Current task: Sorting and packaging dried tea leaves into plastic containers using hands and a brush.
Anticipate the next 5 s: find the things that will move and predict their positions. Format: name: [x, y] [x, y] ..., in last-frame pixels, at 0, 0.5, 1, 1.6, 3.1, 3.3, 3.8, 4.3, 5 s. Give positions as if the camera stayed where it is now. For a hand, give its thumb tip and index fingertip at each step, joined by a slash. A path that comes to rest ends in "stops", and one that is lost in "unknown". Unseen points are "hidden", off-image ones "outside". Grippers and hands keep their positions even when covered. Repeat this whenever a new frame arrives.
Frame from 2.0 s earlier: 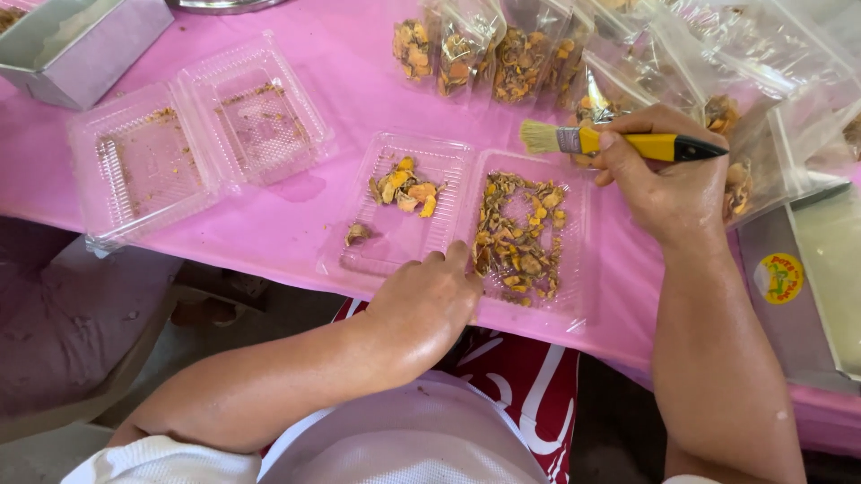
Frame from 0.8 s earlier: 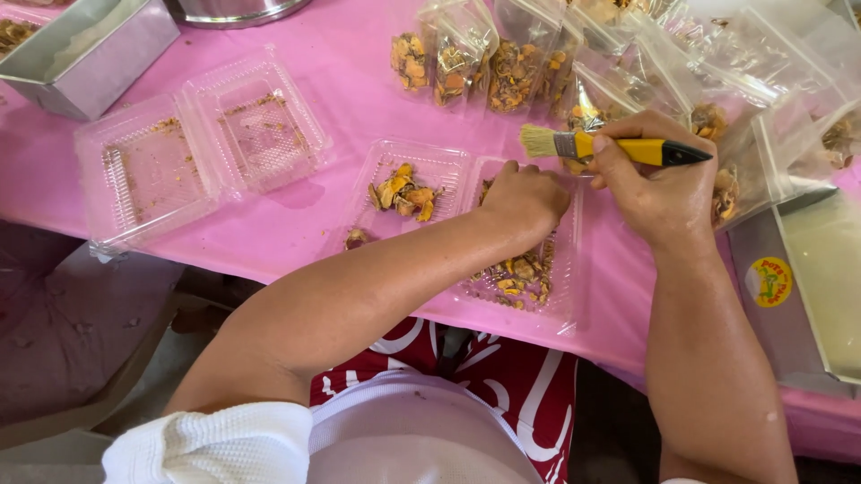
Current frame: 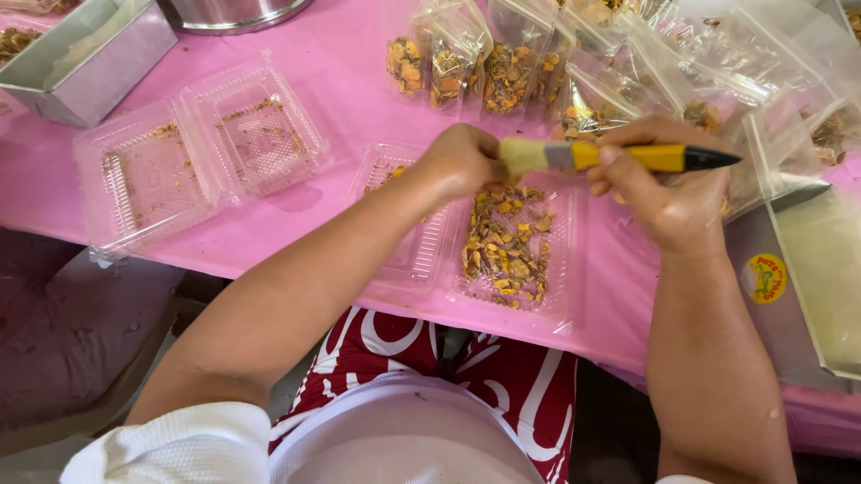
yellow-handled paintbrush: [619, 156] [601, 160] [625, 145] [621, 144] [610, 187] [640, 165] [592, 188] [620, 182] [586, 193]
small dried orange slice: hidden [492, 173] [452, 147] hidden hidden hidden hidden hidden hidden
left hand: [513, 183]/[514, 175] [484, 184]/[489, 178] [448, 143]/[448, 159] [456, 264]/[455, 279] [500, 195]/[495, 199] [500, 192]/[494, 197] [499, 183]/[493, 192] [506, 199]/[500, 202] [482, 203]/[489, 202]
right hand: [603, 149]/[599, 144] [587, 151]/[584, 153] [610, 130]/[613, 137] [604, 131]/[608, 139] [591, 184]/[592, 191] [627, 155]/[621, 158] [575, 186]/[571, 184] [599, 176]/[599, 175] [568, 192]/[565, 193]

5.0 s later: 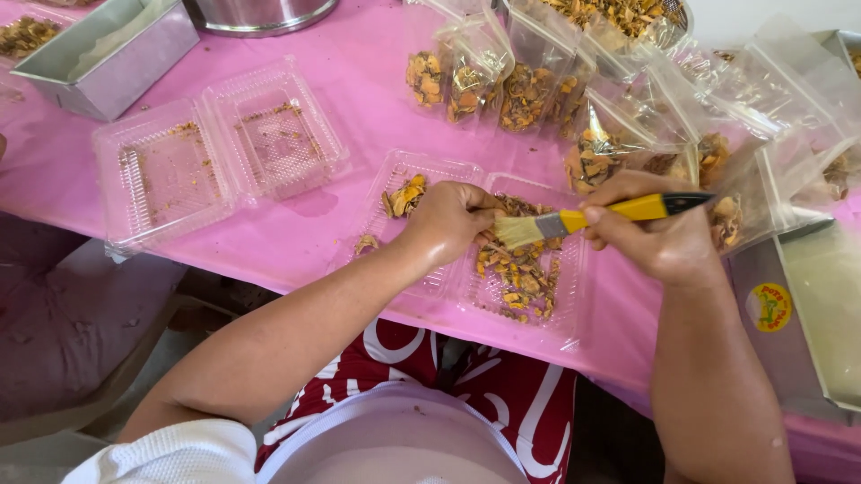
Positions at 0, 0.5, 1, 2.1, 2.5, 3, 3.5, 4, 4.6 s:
yellow-handled paintbrush: [603, 215] [587, 215] [624, 184] [627, 202] [617, 202] [641, 172] [638, 176] [637, 177] [625, 200]
small dried orange slice: [492, 225] [481, 211] [468, 196] hidden hidden hidden hidden hidden hidden
left hand: [497, 218]/[504, 218] [495, 226]/[509, 207] [454, 195]/[467, 196] [510, 212]/[518, 211] [499, 211]/[516, 209] [483, 204]/[492, 203] [470, 202]/[458, 219] [496, 224]/[498, 231] [508, 209]/[509, 198]
right hand: [586, 213]/[582, 213] [569, 211]/[567, 210] [609, 176]/[605, 176] [614, 193]/[610, 193] [597, 195]/[596, 199] [625, 158]/[624, 162] [621, 164]/[619, 166] [621, 166]/[620, 170] [607, 198]/[604, 194]

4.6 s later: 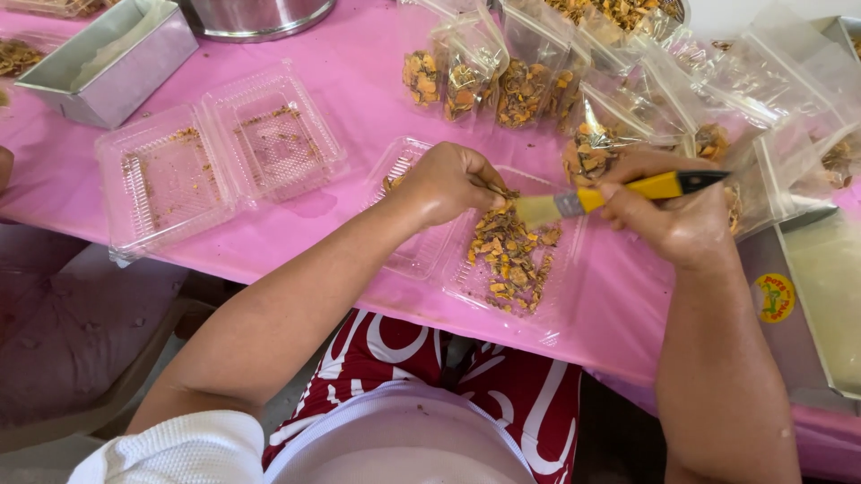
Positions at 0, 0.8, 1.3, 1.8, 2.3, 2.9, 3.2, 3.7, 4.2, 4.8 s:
yellow-handled paintbrush: [620, 194] [628, 178] [621, 182] [636, 159] [636, 161] [643, 163] [615, 186] [614, 179] [622, 171] [619, 170]
small dried orange slice: [500, 202] [503, 205] [504, 202] [449, 181] hidden hidden hidden hidden hidden hidden
small dried orange slice: hidden hidden hidden hidden hidden hidden [504, 201] [506, 203] [521, 185] hidden
left hand: [504, 205]/[504, 195] [503, 203]/[500, 187] [501, 201]/[500, 188] [455, 177]/[459, 172] [501, 230]/[504, 249] [506, 212]/[512, 216] [501, 202]/[503, 216] [505, 205]/[506, 211] [517, 193]/[516, 190] [416, 172]/[406, 178]
right hand: [602, 192]/[599, 188] [618, 170]/[614, 168] [602, 176]/[604, 173] [630, 147]/[612, 141] [624, 149]/[614, 142] [627, 157]/[613, 148] [590, 183]/[582, 179] [595, 181]/[580, 173] [610, 159]/[611, 159] [597, 166]/[599, 170]

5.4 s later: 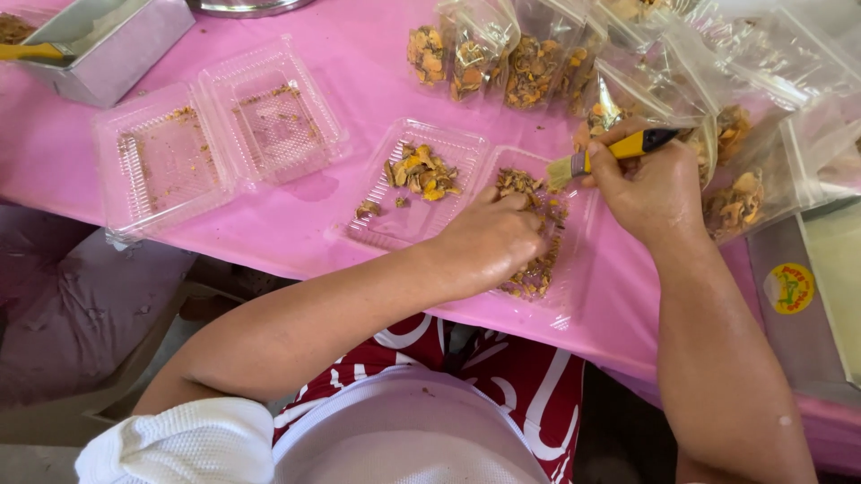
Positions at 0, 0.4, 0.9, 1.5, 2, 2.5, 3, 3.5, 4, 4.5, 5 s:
yellow-handled paintbrush: [612, 152] [621, 153] [663, 145] [651, 150] [630, 172] [689, 127] [653, 151] [640, 151] [647, 140] stops
small dried orange slice: hidden hidden [520, 188] [518, 176] [507, 157] [530, 181] [530, 191] hidden hidden hidden hidden
left hand: [525, 276]/[510, 271] [502, 231]/[499, 261] [519, 196]/[521, 193] [515, 171]/[520, 166] [512, 159]/[514, 155] [526, 183]/[534, 180] [520, 198]/[526, 205] [535, 200]/[548, 204] [430, 160]/[432, 172] [511, 218]/[489, 230] [474, 231]/[488, 248]
right hand: [593, 146]/[591, 147] [599, 146]/[600, 148] [640, 128]/[632, 133] [623, 137]/[623, 136] [604, 165]/[601, 159] [678, 106]/[689, 121] [630, 136]/[638, 147] [610, 151]/[610, 151] [621, 129]/[625, 138] stops

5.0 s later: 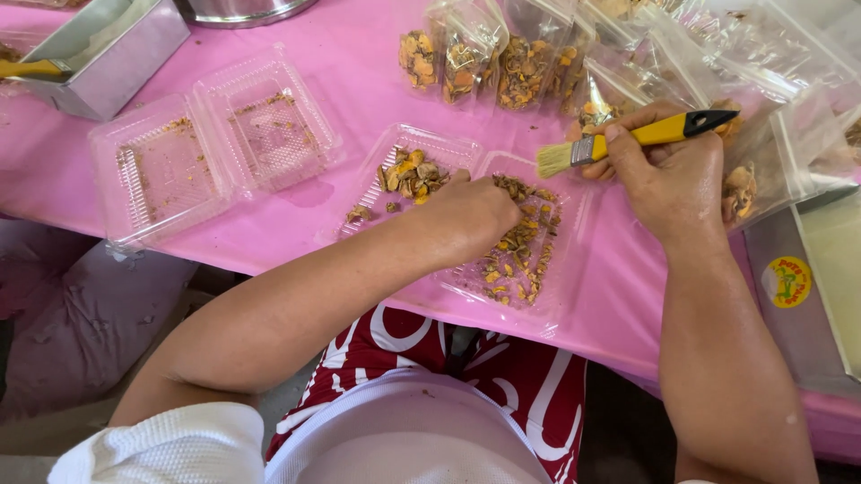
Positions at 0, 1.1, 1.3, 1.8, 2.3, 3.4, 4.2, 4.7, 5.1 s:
yellow-handled paintbrush: [635, 137] [611, 148] [642, 148] [614, 177] [626, 170] [629, 155] [627, 185] [605, 179] [610, 182]
left hand: [467, 232]/[482, 248] [499, 210]/[517, 217] [507, 195]/[523, 189] [499, 198]/[511, 170] [491, 193]/[497, 169] [478, 243]/[474, 253] [498, 216]/[502, 223] [502, 203]/[510, 197] [509, 200]/[513, 191]
right hand: [606, 126]/[608, 136] [587, 145]/[588, 146] [613, 134]/[610, 138] [585, 173]/[574, 174] [598, 164]/[590, 166] [603, 145]/[599, 146] [592, 180]/[583, 182] [577, 169]/[568, 175] [580, 177]/[569, 180]

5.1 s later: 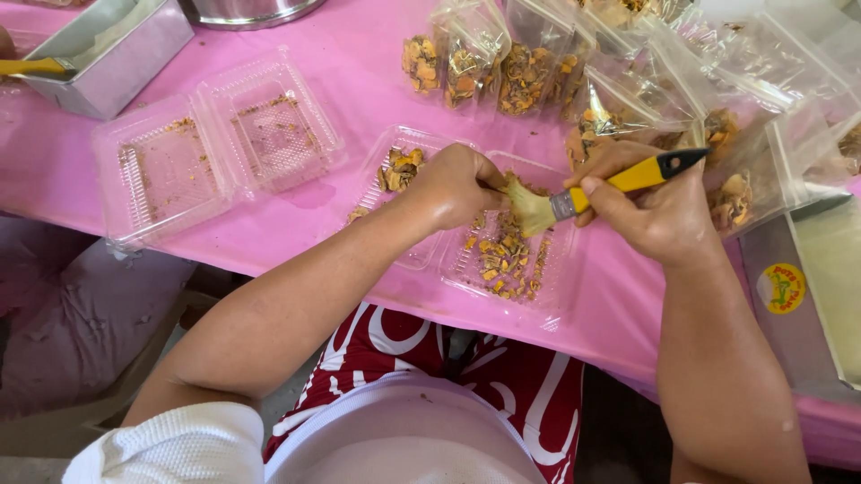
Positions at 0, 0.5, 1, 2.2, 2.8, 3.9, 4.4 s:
yellow-handled paintbrush: [609, 187] [646, 175] [619, 173] [661, 153] [654, 168] [587, 201] [581, 212]
left hand: [509, 203]/[514, 194] [511, 210]/[512, 196] [510, 211]/[510, 202] [513, 202]/[505, 200] [507, 197]/[488, 202] [525, 207]/[523, 191] [521, 207]/[515, 199]
right hand: [580, 182]/[569, 184] [617, 167]/[613, 161] [593, 168]/[583, 166] [648, 140]/[647, 138] [634, 162]/[634, 162] [540, 194]/[540, 193] [553, 203]/[536, 213]

